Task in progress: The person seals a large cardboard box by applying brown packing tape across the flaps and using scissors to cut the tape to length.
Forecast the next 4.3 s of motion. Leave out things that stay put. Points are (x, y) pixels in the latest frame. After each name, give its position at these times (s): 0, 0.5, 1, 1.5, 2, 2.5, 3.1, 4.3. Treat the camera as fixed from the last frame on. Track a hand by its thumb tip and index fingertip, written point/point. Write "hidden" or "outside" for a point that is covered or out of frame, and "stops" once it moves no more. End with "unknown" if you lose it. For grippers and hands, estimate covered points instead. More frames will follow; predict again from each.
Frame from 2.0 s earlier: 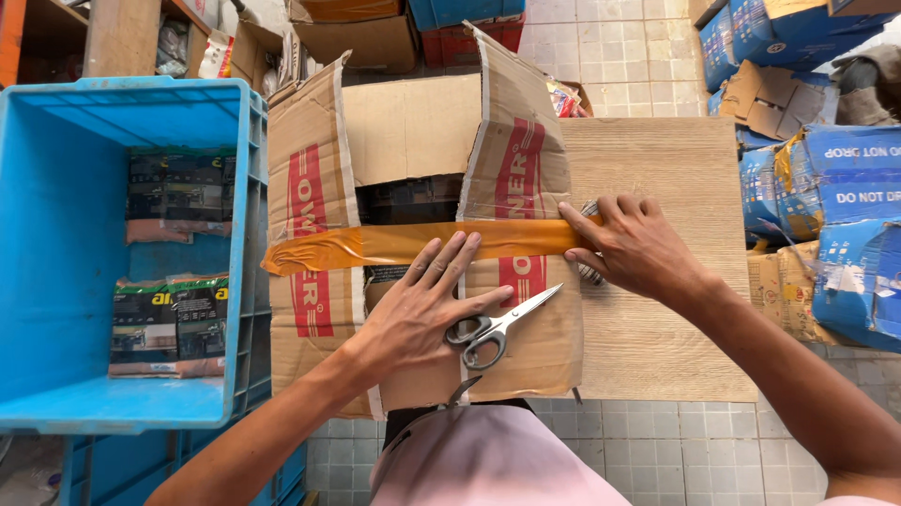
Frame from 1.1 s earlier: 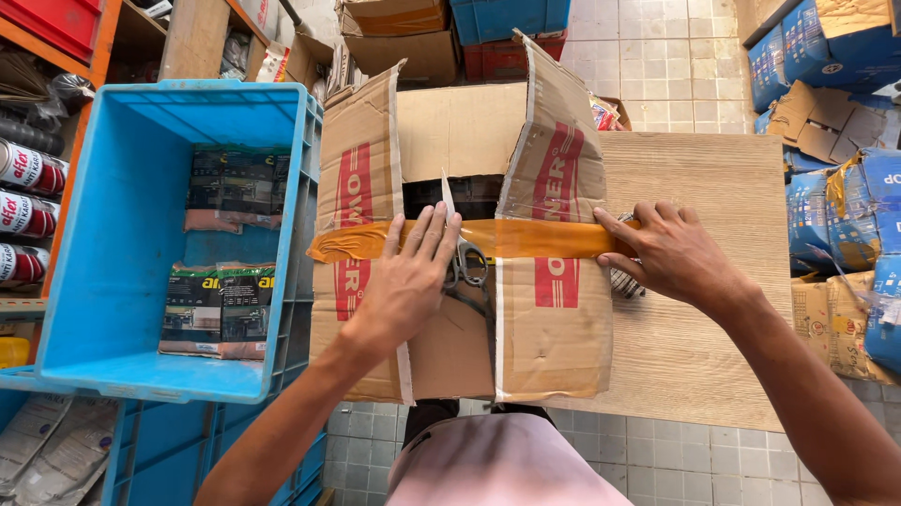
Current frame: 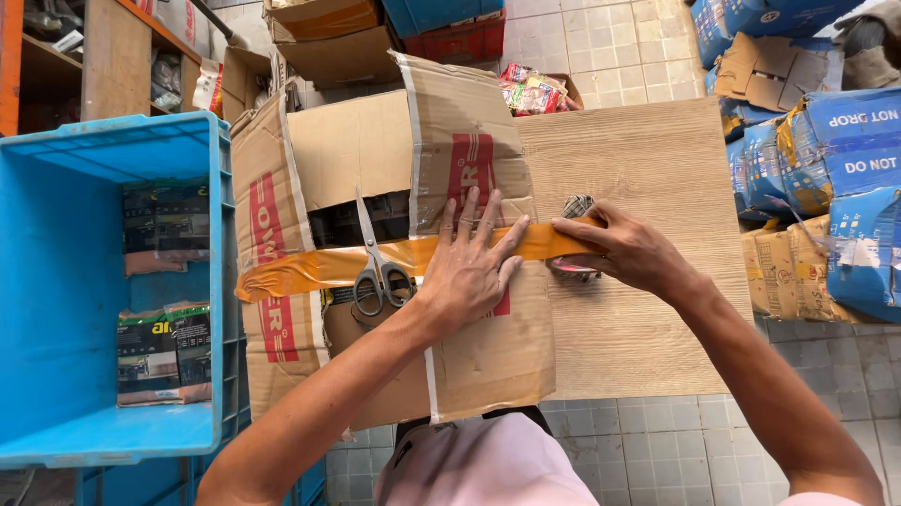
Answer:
left hand: (523, 259)/(527, 219) (549, 260)/(553, 220) (543, 282)/(551, 251) (547, 255)/(545, 216) (548, 235)/(540, 226) (549, 234)/(546, 225) (550, 238)/(548, 217) (591, 258)/(581, 247)
right hand: (571, 262)/(555, 224) (561, 263)/(558, 211) (561, 261)/(565, 214) (550, 241)/(544, 222) (557, 240)/(554, 229) (555, 237)/(552, 227) (560, 244)/(557, 235) (373, 296)/(402, 283)

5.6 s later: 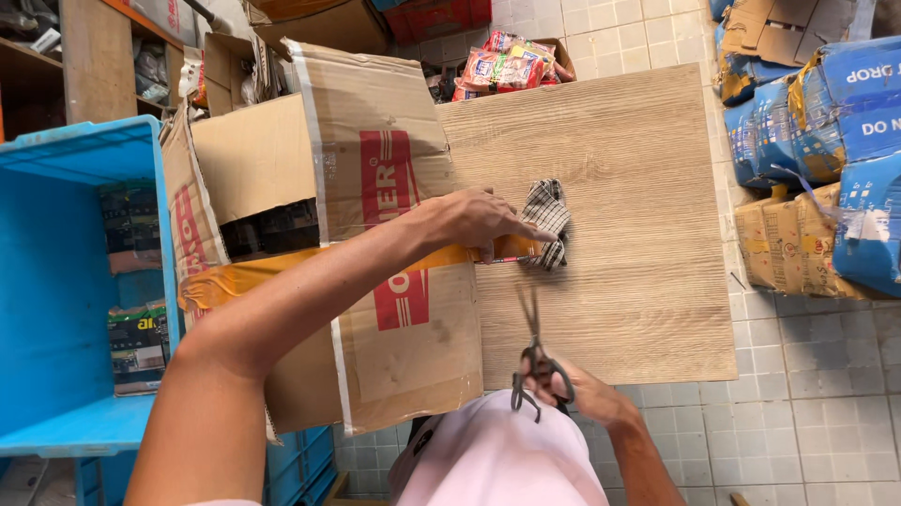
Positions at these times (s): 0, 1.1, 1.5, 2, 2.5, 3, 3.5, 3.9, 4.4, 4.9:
roll of brown packing tape: (518, 246) (545, 231) (546, 229) (546, 226) (554, 235) (531, 256) (511, 248) (527, 242) (348, 297) (224, 306)
black-handled scissors: (536, 351) (495, 309) (497, 297) (492, 296) (493, 297) (611, 284) (584, 239) (611, 243) (423, 229) (308, 227)
large cardboard box with red print: (324, 253) (324, 253) (324, 253) (324, 253) (324, 253) (324, 253) (321, 254) (322, 252) (303, 267) (303, 267)
left hand: (495, 241)/(553, 236) (520, 256)/(563, 241) (522, 257)/(563, 238) (524, 255)/(564, 236) (532, 267)/(575, 255) (504, 290)/(532, 304) (413, 240)/(384, 175) (388, 228)/(377, 184) (294, 339)/(287, 326) (147, 382)/(155, 376)
right hand: (553, 376)/(520, 372) (492, 317)/(486, 333) (495, 303)/(485, 322) (485, 298)/(480, 316) (484, 299)/(485, 320) (578, 285)/(574, 272) (537, 253)/(558, 238) (563, 246)/(586, 228) (389, 271)/(391, 243) (285, 271)/(297, 248)

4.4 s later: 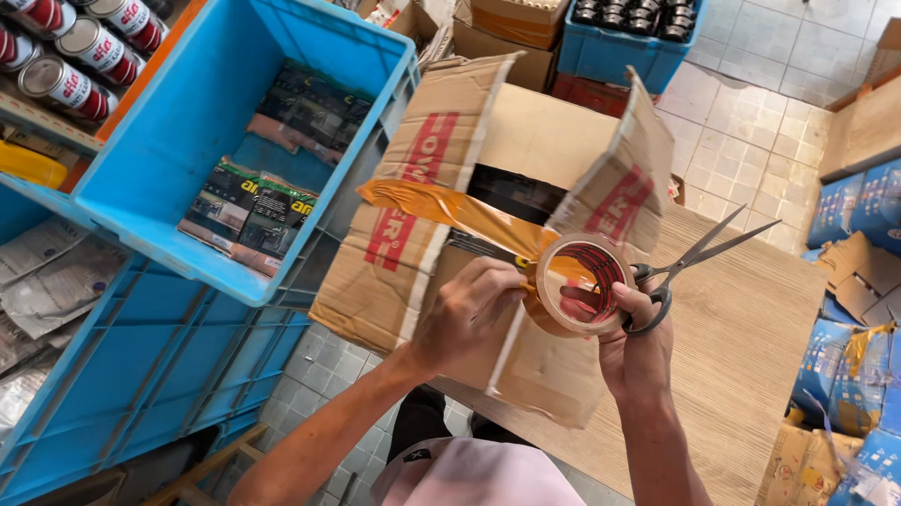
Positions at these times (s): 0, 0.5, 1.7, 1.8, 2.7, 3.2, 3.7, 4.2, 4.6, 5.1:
roll of brown packing tape: (579, 285) (489, 231) (412, 249) (419, 251) (540, 226) (476, 279) (470, 279) (500, 204) (535, 165) (517, 179)
black-handled scissors: (673, 271) (594, 215) (558, 226) (540, 216) stops
left hand: (523, 291)/(528, 278) (412, 251)/(420, 251) (365, 211)/(373, 206) (371, 213)/(377, 208) (299, 219)/(321, 218) (410, 234)/(415, 211) (422, 227)/(420, 232) (506, 116)/(499, 117) (557, 78)/(557, 76) (546, 90)/(541, 98)
right hand: (616, 286)/(622, 265) (537, 234)/(550, 222) (568, 243)/(575, 232) (558, 231)/(561, 217) (554, 210)/(547, 193) (491, 251)/(476, 231) (481, 363)/(494, 277) (489, 242)/(504, 246) (531, 153)/(524, 160) (535, 131)/(528, 133)

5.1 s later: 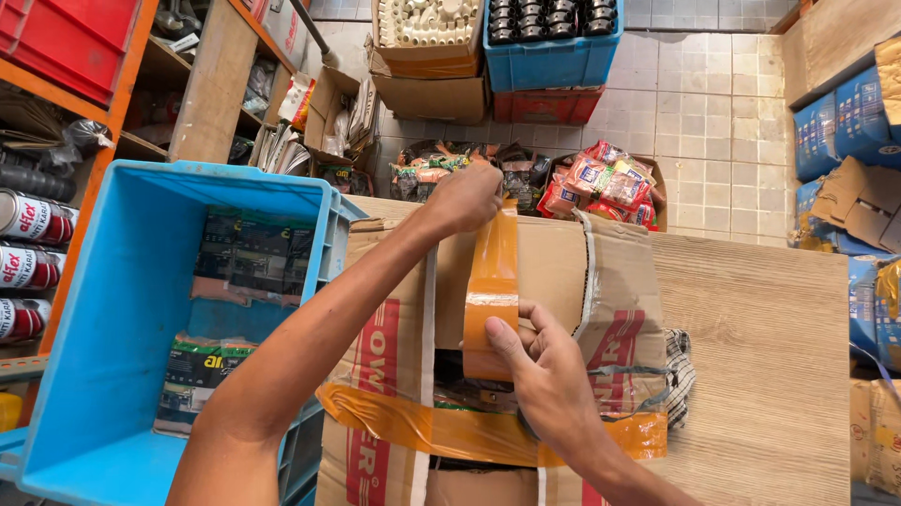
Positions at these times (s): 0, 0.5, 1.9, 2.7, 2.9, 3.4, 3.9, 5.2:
roll of brown packing tape: (491, 332) (495, 329) (509, 459) outside outside outside outside outside
left hand: (489, 191)/(486, 200) (486, 208)/(479, 210) (523, 268)/(508, 232) (498, 439)/(496, 374) (488, 466)/(488, 403) outside outside outside/(519, 493)
right hand: (494, 319)/(486, 307) (505, 335)/(504, 295) (497, 450)/(503, 412) outside outside outside outside outside

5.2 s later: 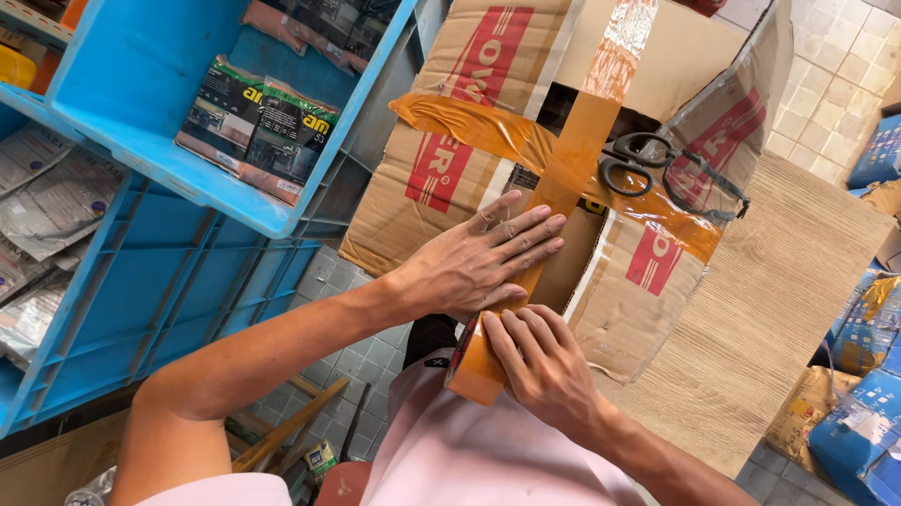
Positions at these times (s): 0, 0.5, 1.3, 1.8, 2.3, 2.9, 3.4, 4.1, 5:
roll of brown packing tape: (479, 360) (487, 379) (459, 378) (469, 373) (482, 378) (472, 384) (473, 358) (472, 359) (457, 357)
black-handled scissors: (619, 157) (619, 157) (619, 157) (619, 157) (619, 157) (619, 157) (618, 154) (668, 174) (550, 398)
left hand: (526, 291)/(564, 240) (511, 304)/(551, 261) (503, 327)/(543, 263) (503, 329)/(541, 276) (501, 322)/(532, 296) (464, 397)/(493, 337) (470, 317)/(516, 306) (479, 300)/(526, 276) (489, 370)/(493, 335)
right hand: (503, 342)/(488, 315) (493, 361)/(481, 332) (478, 379)/(480, 347) (488, 376)/(474, 357) (504, 365)/(489, 352) (518, 381)/(499, 348) (614, 168)/(634, 142) (682, 212)/(696, 183) (545, 437)/(568, 405)

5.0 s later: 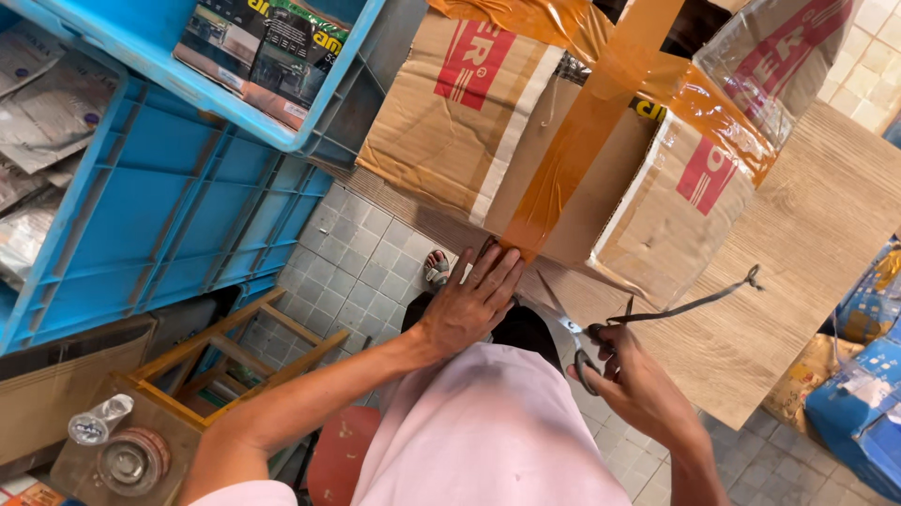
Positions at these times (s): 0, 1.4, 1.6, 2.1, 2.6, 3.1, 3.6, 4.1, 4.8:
roll of brown packing tape: (481, 288) (488, 290) (490, 290) (487, 294) (477, 309) (510, 319) (621, 351) (668, 244) (651, 242)
black-handled scissors: (577, 333) (567, 302) (565, 303) (549, 297) (562, 337) (590, 335) (783, 340) (819, 179) (809, 183)
large cardboard box with red print: (598, 105) (598, 105) (598, 105) (598, 105) (598, 105) (598, 105) (598, 105) (598, 105) (599, 76)
left hand: (513, 304)/(521, 265) (498, 315)/(514, 281) (499, 317)/(514, 282) (501, 326)/(512, 286) (487, 347)/(499, 305) (515, 391)/(500, 369) (537, 237)/(569, 215) (579, 264)/(585, 227) outside
right hand: (572, 369)/(596, 341) (560, 321)/(576, 323) (556, 321)/(574, 323) (546, 314)/(564, 318) (542, 346)/(559, 340) (521, 362)/(553, 345) (667, 377)/(696, 344) (732, 230)/(739, 203) (711, 228)/(715, 191)

